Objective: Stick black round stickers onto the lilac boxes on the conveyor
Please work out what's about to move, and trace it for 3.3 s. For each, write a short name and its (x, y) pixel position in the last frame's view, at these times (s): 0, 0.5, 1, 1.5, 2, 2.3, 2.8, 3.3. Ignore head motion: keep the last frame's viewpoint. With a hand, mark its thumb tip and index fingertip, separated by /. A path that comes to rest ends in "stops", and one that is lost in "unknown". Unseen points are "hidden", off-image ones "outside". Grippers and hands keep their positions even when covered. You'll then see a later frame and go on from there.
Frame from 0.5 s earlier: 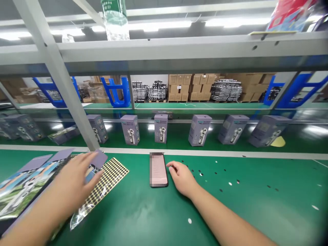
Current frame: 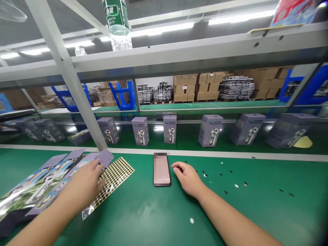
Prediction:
clear plastic pack of black sticker sheets: (110, 182) (114, 178) (117, 199) (130, 214) (124, 217) (123, 217) (125, 215) (126, 215)
left hand: (105, 177)/(103, 165) (120, 181)/(120, 182) (128, 183)/(118, 168) (125, 204)/(131, 202) (119, 197)/(123, 198) (118, 197)/(122, 197) (121, 197)/(124, 198) (120, 201)/(123, 200)
right hand: (175, 167)/(171, 167) (174, 167)/(170, 168) (158, 221)/(152, 222) (144, 217)/(144, 190) (171, 173)/(164, 168) stops

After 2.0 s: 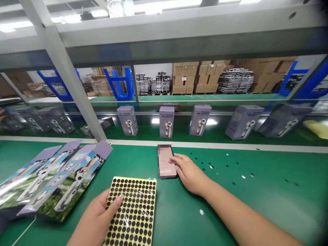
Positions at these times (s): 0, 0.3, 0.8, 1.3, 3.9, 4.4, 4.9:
clear plastic pack of black sticker sheets: (131, 213) (131, 214) (133, 212) (133, 210) hidden hidden (154, 218)
right hand: (177, 166)/(169, 161) (177, 166)/(170, 158) (177, 167)/(168, 161) (176, 166)/(169, 159) (174, 166)/(171, 170) (174, 167)/(171, 170) (176, 232)/(187, 244)

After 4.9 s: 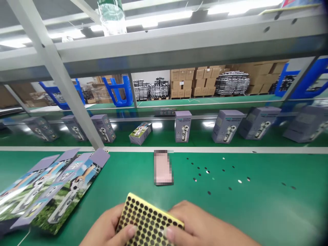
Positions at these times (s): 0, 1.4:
clear plastic pack of black sticker sheets: (146, 227) (168, 240)
left hand: (138, 229)/(142, 222) (162, 228)/(165, 223)
right hand: (166, 242)/outside (174, 174)/(170, 175)

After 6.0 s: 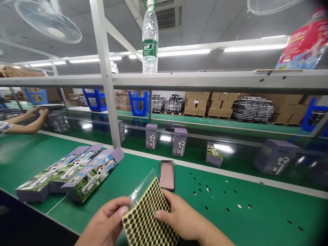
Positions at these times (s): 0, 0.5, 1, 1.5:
clear plastic pack of black sticker sheets: (149, 217) (155, 211) (174, 229) (176, 230)
right hand: (156, 215)/(154, 192) (168, 217)/(159, 212) (184, 204)/(186, 206) (200, 195)/(199, 209)

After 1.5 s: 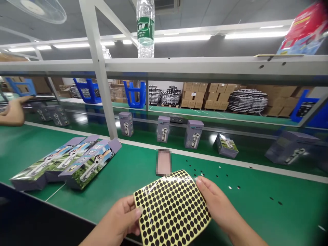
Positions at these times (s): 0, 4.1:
clear plastic pack of black sticker sheets: (172, 208) (122, 167)
left hand: (145, 208)/(150, 206) (156, 157)/(155, 151)
right hand: (195, 177)/(193, 190) (201, 160)/(199, 162)

